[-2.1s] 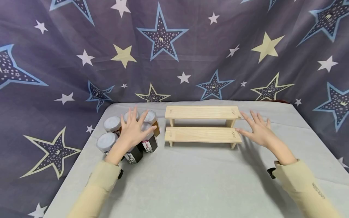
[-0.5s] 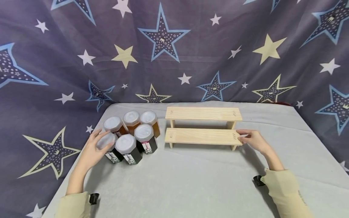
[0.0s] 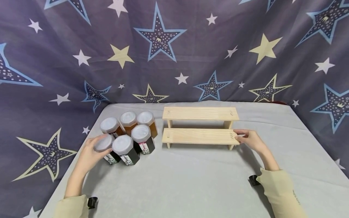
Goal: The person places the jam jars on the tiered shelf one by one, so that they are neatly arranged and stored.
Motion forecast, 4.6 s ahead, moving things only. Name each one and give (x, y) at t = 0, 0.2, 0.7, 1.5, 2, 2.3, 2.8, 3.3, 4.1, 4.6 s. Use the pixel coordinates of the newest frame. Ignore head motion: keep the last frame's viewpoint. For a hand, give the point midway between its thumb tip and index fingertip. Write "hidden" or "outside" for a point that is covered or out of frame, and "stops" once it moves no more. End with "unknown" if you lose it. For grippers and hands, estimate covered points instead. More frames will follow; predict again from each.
dark jam jar with grey lid: (108, 150) (108, 149) (108, 149) (99, 137) (99, 126) (108, 122) (132, 117) (158, 115) (192, 111) (211, 108)
left hand: (106, 142) (106, 142) (105, 141) (96, 128) (97, 115) (105, 111) (130, 107) (157, 105) (193, 102) (213, 98)

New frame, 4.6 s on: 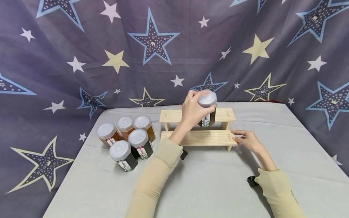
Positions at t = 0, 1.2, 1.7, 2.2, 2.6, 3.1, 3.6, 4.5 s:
dark jam jar with grey lid: (206, 109) (221, 105) stops
left hand: (208, 99) (224, 93) (224, 95) (221, 95) (215, 101) (211, 112) (201, 121) (173, 130)

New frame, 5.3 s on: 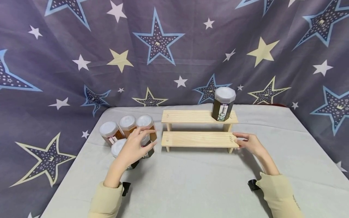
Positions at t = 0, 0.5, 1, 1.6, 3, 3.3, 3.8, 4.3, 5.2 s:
dark jam jar with grey lid: (124, 154) (124, 154) (124, 154) (126, 154) (125, 156) (122, 152) (120, 147) (116, 139) (138, 122)
left hand: (153, 137) (139, 140) (129, 143) (125, 148) (123, 147) (121, 144) (117, 139) (114, 129) (136, 114)

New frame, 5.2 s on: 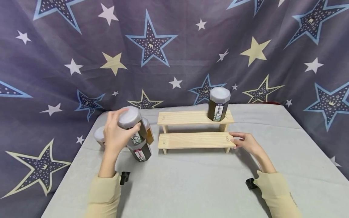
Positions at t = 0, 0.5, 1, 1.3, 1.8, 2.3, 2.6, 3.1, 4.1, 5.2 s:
dark jam jar with grey lid: (133, 125) (157, 118) (172, 113) (178, 111) (188, 107) (194, 105) stops
left hand: (130, 117) (155, 109) (171, 104) (178, 102) (187, 98) (193, 95) (195, 96) (195, 96) (184, 108) (168, 126)

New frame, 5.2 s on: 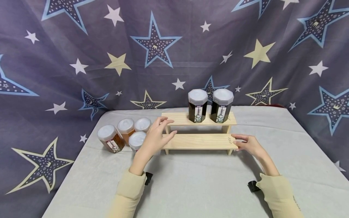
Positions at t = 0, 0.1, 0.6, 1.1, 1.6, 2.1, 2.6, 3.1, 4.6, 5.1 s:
dark jam jar with pink label: (139, 144) (139, 144) (139, 144) (139, 144) (142, 147) (142, 147) (142, 146) (142, 148) (152, 134) (158, 126)
left hand: (171, 126) (169, 127) (157, 131) (148, 135) (142, 139) (141, 140) (141, 141) (141, 141) (152, 125) (158, 118)

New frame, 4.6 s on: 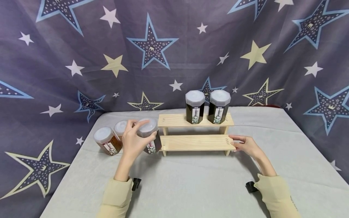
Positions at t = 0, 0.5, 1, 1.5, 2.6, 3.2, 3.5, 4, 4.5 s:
dark jam jar with pink label: (149, 136) (155, 128) (161, 120) (167, 114) (174, 109) stops
left hand: (149, 127) (155, 120) (161, 112) (167, 106) (175, 100) (175, 99) (172, 101) (167, 107) (157, 118)

